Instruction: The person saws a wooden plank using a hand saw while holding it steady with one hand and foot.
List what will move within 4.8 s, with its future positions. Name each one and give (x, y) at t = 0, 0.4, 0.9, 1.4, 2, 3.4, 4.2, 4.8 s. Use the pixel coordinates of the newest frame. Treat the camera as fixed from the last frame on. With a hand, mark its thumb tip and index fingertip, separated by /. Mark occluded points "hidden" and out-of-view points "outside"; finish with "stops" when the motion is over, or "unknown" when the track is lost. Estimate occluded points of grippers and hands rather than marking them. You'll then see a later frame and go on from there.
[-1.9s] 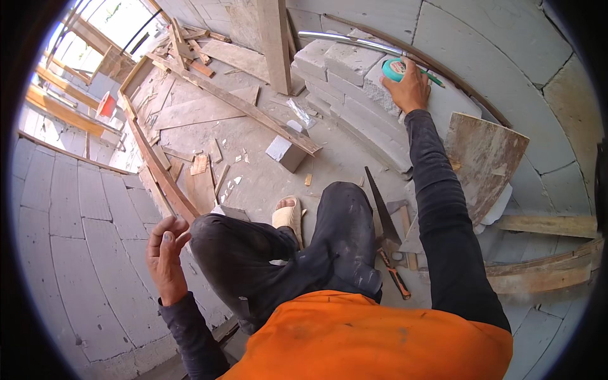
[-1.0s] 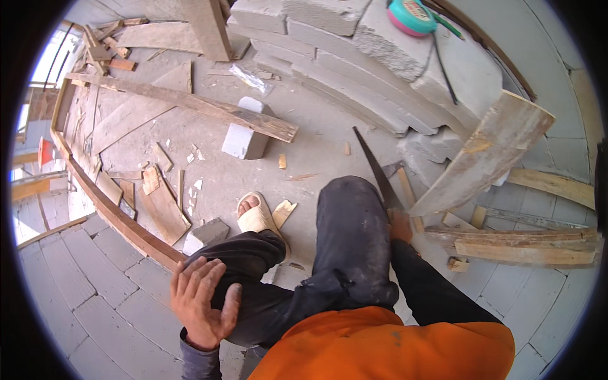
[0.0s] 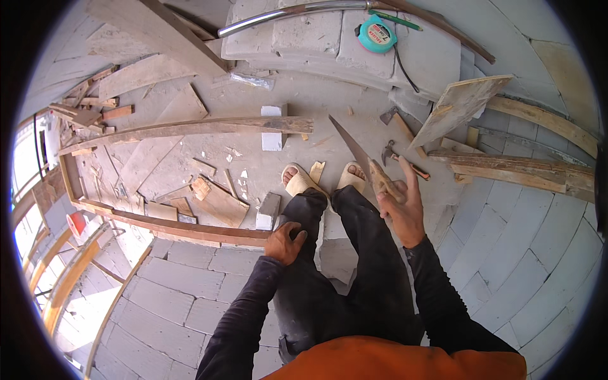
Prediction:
hand saw with wooden handle: (367, 163) (332, 169) (312, 194) (306, 184) (307, 184) (309, 140) (310, 143) (312, 127)
left hand: (302, 233)/(297, 225) (293, 129)/(289, 110) (299, 129)/(300, 127) (303, 125)/(297, 123) (304, 125)/(297, 121) (261, 158)/(256, 147) (224, 287)/(208, 285) (246, 133)/(256, 103)
right hand: (383, 194)/(394, 163) (338, 202)/(355, 178) (302, 205)/(321, 183) (298, 206)/(315, 190) (305, 203)/(318, 185) (303, 161)/(319, 141) (303, 149)/(316, 137) (298, 153)/(312, 138)

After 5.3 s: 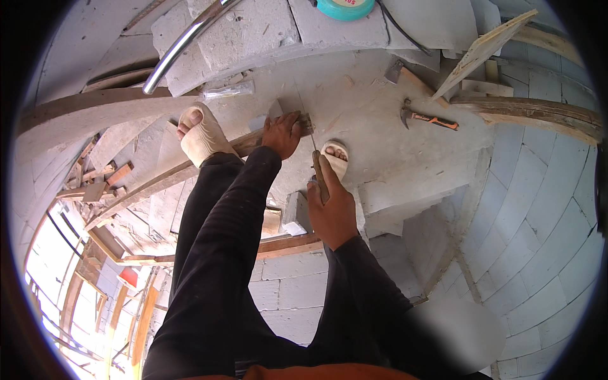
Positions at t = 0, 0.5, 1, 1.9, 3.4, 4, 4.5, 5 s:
hand saw with wooden handle: (313, 145) (311, 157) (317, 166) (315, 150) (313, 159) (314, 147) (317, 170) (317, 182)
left hand: (297, 128)/(294, 114) (300, 119)/(295, 118) (300, 118)/(294, 117) (300, 117)/(296, 116) (295, 114)/(290, 113) (295, 118)/(292, 118) (292, 118)/(289, 115) (295, 136)/(293, 117)
right hand: (312, 185)/(325, 155) (317, 211)/(328, 178) (316, 211)/(327, 184) (312, 193)/(323, 162) (313, 214)/(323, 184) (319, 201)/(325, 175) (324, 224)/(331, 200) (321, 237)/(328, 211)

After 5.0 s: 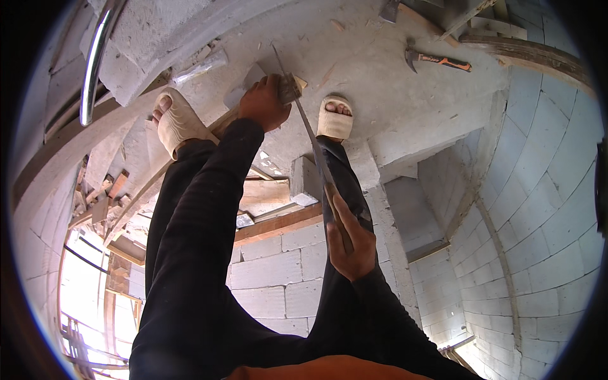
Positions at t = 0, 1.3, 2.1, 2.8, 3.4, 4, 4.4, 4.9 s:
hand saw with wooden handle: (318, 157) (309, 115) (324, 158) (316, 148) (308, 109) (321, 168) (307, 127) (317, 152)
right hand: (333, 223)/(338, 193) (325, 185)/(327, 156) (338, 226)/(344, 197) (331, 219)/(336, 192) (323, 193)/(327, 160) (333, 237)/(339, 207) (320, 200)/(325, 168) (335, 222)/(342, 192)

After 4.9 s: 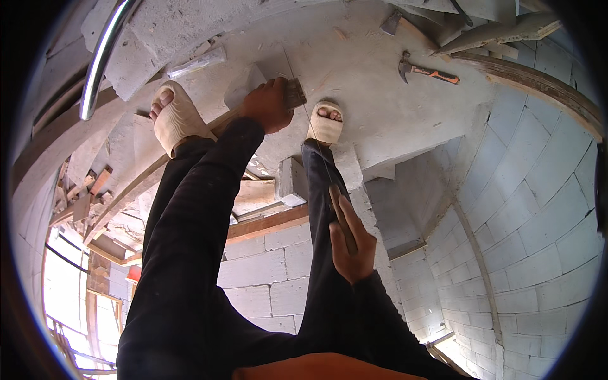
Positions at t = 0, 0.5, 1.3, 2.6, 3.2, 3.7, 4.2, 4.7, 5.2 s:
hand saw with wooden handle: (322, 160) (313, 148) (313, 110) (327, 163) (309, 106) (326, 166) (320, 147) (310, 119) (315, 120)
left hand: (289, 109)/(284, 86) (287, 107)/(282, 84) (301, 107)/(296, 83) (292, 110)/(288, 84) (298, 108)/(294, 84) (289, 109)/(284, 86) (290, 108)/(284, 84) (291, 112)/(287, 89) (291, 108)/(287, 84)
right hand: (337, 226)/(344, 198) (329, 218)/(335, 186) (324, 156)/(325, 133) (352, 215)/(349, 182) (319, 145)/(320, 121) (345, 234)/(347, 202) (338, 206)/(336, 180) (321, 172)/(322, 143) (314, 181)/(324, 149)

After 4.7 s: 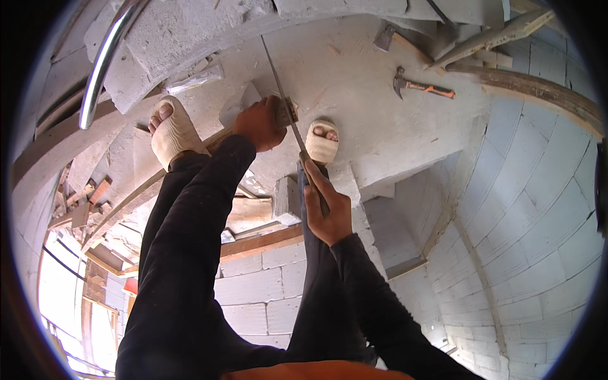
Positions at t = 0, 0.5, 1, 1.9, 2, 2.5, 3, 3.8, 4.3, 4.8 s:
hand saw with wooden handle: (296, 133) (301, 133) (306, 162) (322, 194) (302, 127) (314, 177) (313, 178) (302, 134) (310, 168) (325, 203)
right hand: (309, 185)/(309, 156) (303, 195)/(310, 162) (322, 224)/(323, 197) (327, 242)/(328, 218) (312, 185)/(313, 164) (330, 238)/(330, 218) (328, 235)/(326, 216) (308, 189)/(307, 169) (319, 228)/(318, 208) (327, 245)/(326, 226)

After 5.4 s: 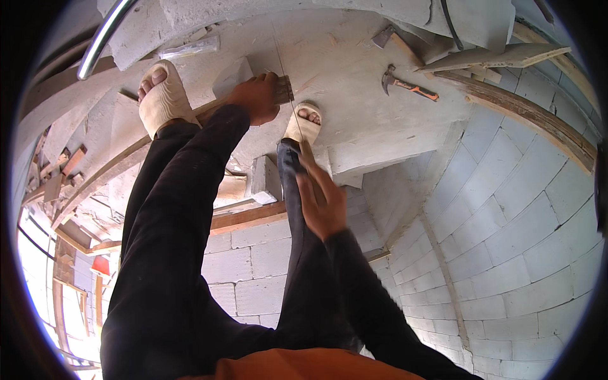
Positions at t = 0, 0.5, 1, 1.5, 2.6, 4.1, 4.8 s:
hand saw with wooden handle: (300, 133) (294, 98) (313, 172) (306, 170) (312, 176) (294, 109) (303, 116)
right hand: (302, 178)/(304, 159) (296, 139)/(320, 110) (330, 244)/(333, 218) (317, 224)/(321, 202) (322, 235)/(330, 209) (295, 162)/(295, 146) (312, 184)/(310, 163)

